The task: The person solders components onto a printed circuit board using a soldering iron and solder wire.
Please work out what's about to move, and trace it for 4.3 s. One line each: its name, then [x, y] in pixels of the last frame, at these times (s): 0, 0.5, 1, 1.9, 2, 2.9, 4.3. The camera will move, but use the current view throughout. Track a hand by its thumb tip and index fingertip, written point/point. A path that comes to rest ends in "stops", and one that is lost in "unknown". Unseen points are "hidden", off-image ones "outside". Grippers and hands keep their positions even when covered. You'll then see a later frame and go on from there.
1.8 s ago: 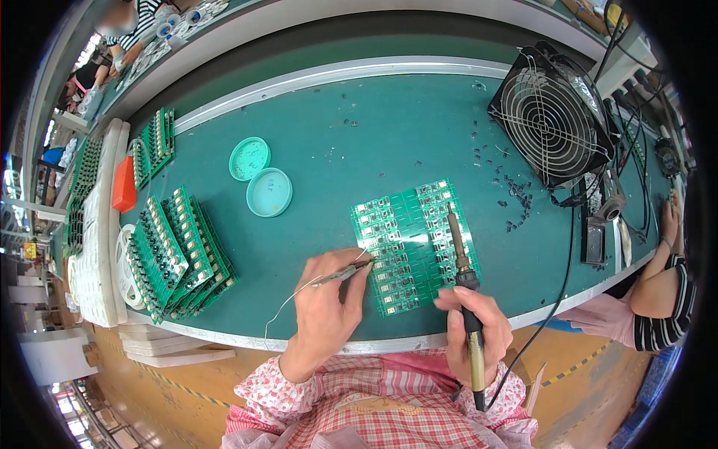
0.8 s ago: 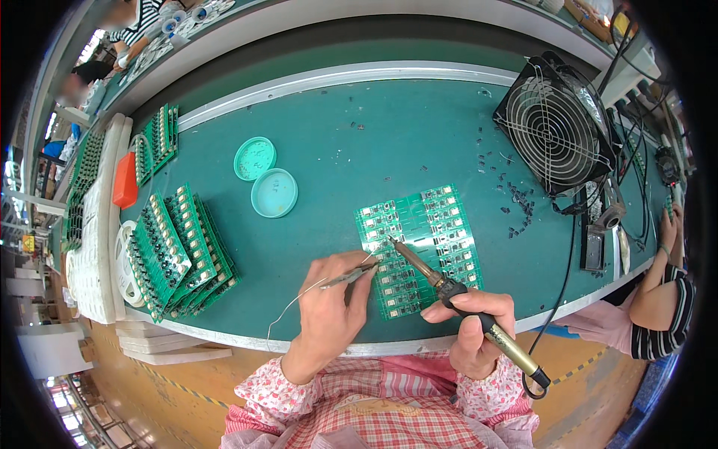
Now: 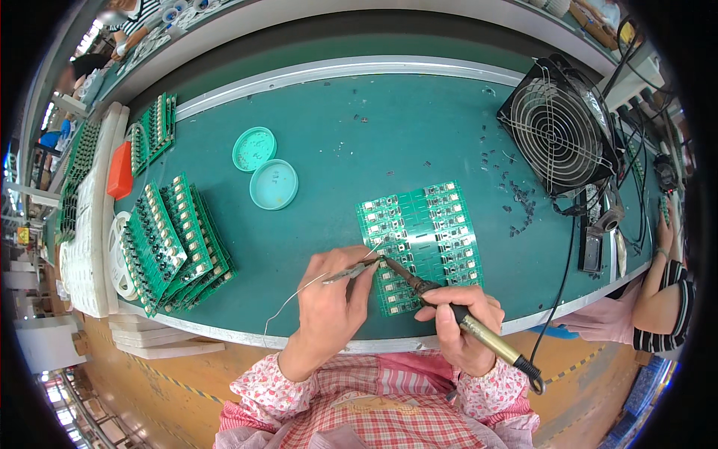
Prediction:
soldering iron: [449, 305] [465, 310] [472, 307] [472, 307] [472, 307] [472, 306] [457, 318]
metal tweezers: [351, 271] [354, 271] [313, 270] [315, 285] [315, 284] [347, 279] [352, 281]
solder wire: [311, 283] [312, 282] [285, 281] [288, 294] [288, 294] [309, 290] [315, 290]
left hand: [366, 269]/[370, 257] [366, 269]/[370, 257] [338, 270]/[335, 259] [336, 285]/[336, 274] [336, 284]/[337, 274] [365, 277]/[369, 267] [368, 279]/[370, 267]
right hand: [430, 303]/[431, 293] [448, 313]/[451, 300] [456, 317]/[461, 303] [459, 320]/[464, 304] [459, 319]/[463, 304] [456, 319]/[461, 304] [444, 340]/[443, 322]

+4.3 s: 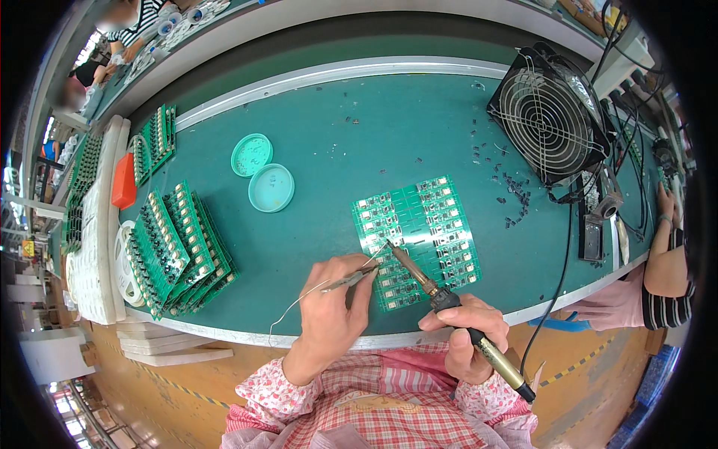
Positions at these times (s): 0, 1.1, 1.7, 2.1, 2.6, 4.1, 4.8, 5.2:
soldering iron: [453, 310] [442, 314] [469, 306] stops
metal tweezers: [350, 278] [350, 279] [351, 279] [308, 279] [313, 286] [314, 290] [349, 290] [353, 290]
solder wire: [314, 288] [314, 289] [314, 290] [280, 287] [284, 296] [287, 298] [318, 295] [320, 296]
left hand: [366, 276]/[367, 264] [367, 276]/[368, 265] [367, 276]/[368, 266] [331, 280]/[331, 271] [336, 287]/[334, 277] [338, 287]/[338, 279] [365, 286]/[370, 275] [367, 287]/[370, 278]
right hand: [441, 332]/[439, 314] [427, 321]/[425, 311] [456, 316]/[455, 304] stops

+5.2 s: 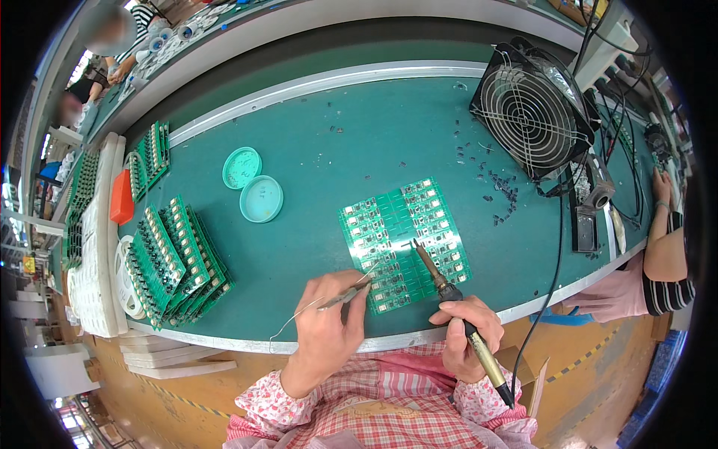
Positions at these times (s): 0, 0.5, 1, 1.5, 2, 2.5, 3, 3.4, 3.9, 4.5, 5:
soldering iron: [458, 308] [453, 328] [446, 327] [443, 321] [436, 330] [452, 303] [434, 261] [446, 267] [446, 269] [447, 273] [444, 278]
metal tweezers: [344, 295] [345, 295] [346, 295] [347, 296] [348, 295] [348, 295] [291, 298] [306, 297] [306, 297] [333, 291] [332, 292]
solder wire: [312, 302] [313, 303] [313, 304] [314, 304] [314, 304] [314, 303] [269, 309] [277, 309] [277, 309] [299, 305] [300, 304]
green circuit board panel: [403, 245] [403, 245] [403, 245] [403, 245] [403, 245] [403, 245] [393, 230] stops
right hand: [443, 318]/[444, 305] [444, 348]/[437, 333] [440, 343]/[431, 332] [431, 326]/[429, 318] [418, 336]/[415, 326] [429, 324]/[435, 304] [412, 291]/[418, 257] [423, 294]/[429, 265] [424, 295]/[429, 267] [425, 298]/[429, 273] [424, 300]/[428, 278]

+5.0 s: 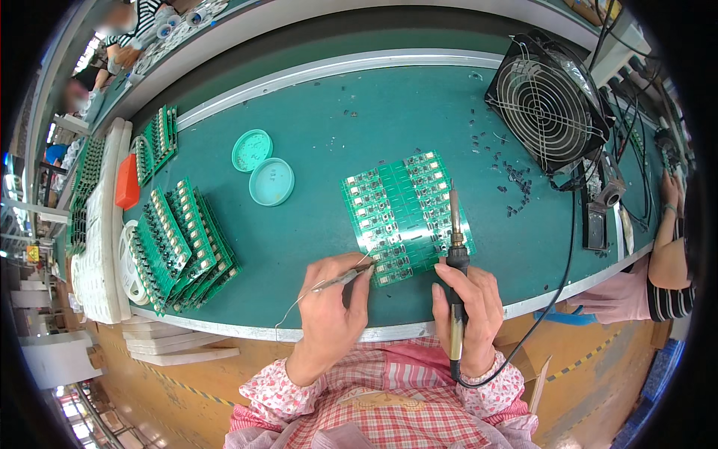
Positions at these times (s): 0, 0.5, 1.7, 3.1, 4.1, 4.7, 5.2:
soldering iron: [457, 267] [463, 313] [454, 309] [462, 308] stops
metal tweezers: [342, 278] [345, 278] [347, 278] [345, 278] [307, 281] [307, 281] [347, 291]
solder wire: [309, 291] [311, 291] [315, 290] [313, 289] [280, 294] [279, 294] [318, 300]
left hand: [363, 276]/[365, 263] [365, 275]/[365, 262] [365, 275]/[367, 262] [364, 275]/[366, 265] [325, 277]/[325, 267] [326, 278]/[326, 270] [367, 285]/[369, 275]
right hand: [435, 290]/[442, 267] [456, 325]/[458, 309] [446, 315]/[444, 306] [453, 311]/[451, 305] [463, 309]/[458, 300] [463, 310]/[459, 303] [457, 312]/[455, 303]

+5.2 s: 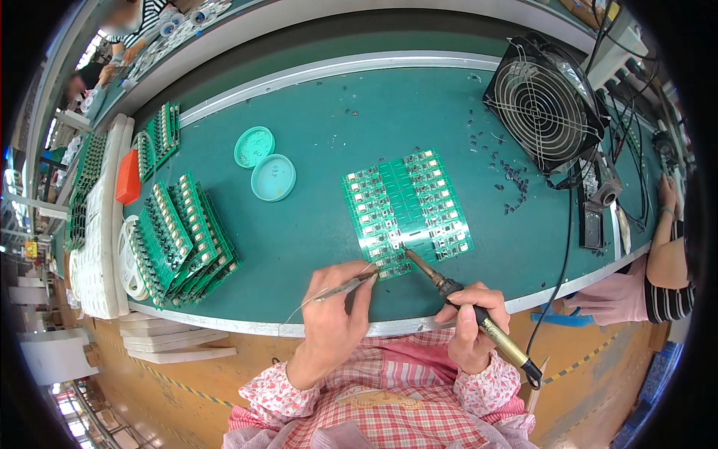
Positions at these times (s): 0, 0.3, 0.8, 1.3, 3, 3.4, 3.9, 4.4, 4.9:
soldering iron: [462, 301] [461, 300] [460, 315] [453, 318] [446, 313] [471, 304] [475, 297] stops
metal tweezers: [347, 286] [348, 287] [350, 287] [351, 286] [353, 286] [355, 287] [303, 284] stops
solder wire: [317, 295] [318, 295] [321, 293] [321, 292] [323, 293] [323, 294] [280, 293] stops
left hand: [366, 280]/[368, 271] [365, 279]/[367, 269] [365, 279]/[368, 270] [367, 279]/[367, 268] [368, 280]/[371, 269] [368, 280]/[371, 270] [326, 284]/[325, 273] stops
right hand: [455, 307]/[453, 299] [455, 307]/[451, 300] [454, 323]/[452, 312] [444, 331]/[444, 320] [429, 312]/[430, 304] [460, 305]/[459, 297] [471, 301]/[467, 291] stops

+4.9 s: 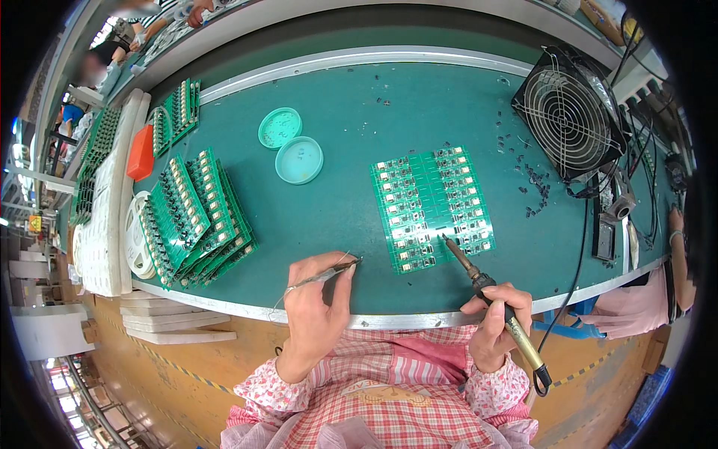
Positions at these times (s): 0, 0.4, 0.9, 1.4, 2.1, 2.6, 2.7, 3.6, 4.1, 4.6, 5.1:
soldering iron: [494, 295] [493, 296] [492, 298] [493, 299] [494, 303] [491, 304] [492, 304] [476, 328] [476, 326] [462, 328] [474, 333]
metal tweezers: [325, 274] [324, 275] [323, 274] [322, 274] [353, 284] [367, 288] [370, 288] [373, 290] stops
solder wire: [298, 284] [296, 285] [296, 284] [295, 284] [324, 291] [338, 293] [340, 293] [345, 291] stops
left hand: [345, 271]/[346, 263] [343, 271]/[343, 263] [343, 272]/[342, 262] [344, 273]/[345, 262] [376, 278]/[378, 270] [387, 283]/[392, 274] stops
right hand: [491, 301]/[487, 291] [490, 300]/[486, 291] [489, 301]/[486, 292] [490, 303]/[486, 294] [491, 309]/[487, 297] [488, 309]/[485, 299] [488, 308]/[484, 299] [472, 345]/[470, 331] [470, 335]/[467, 325] [447, 330]/[447, 321] [460, 338]/[461, 331]

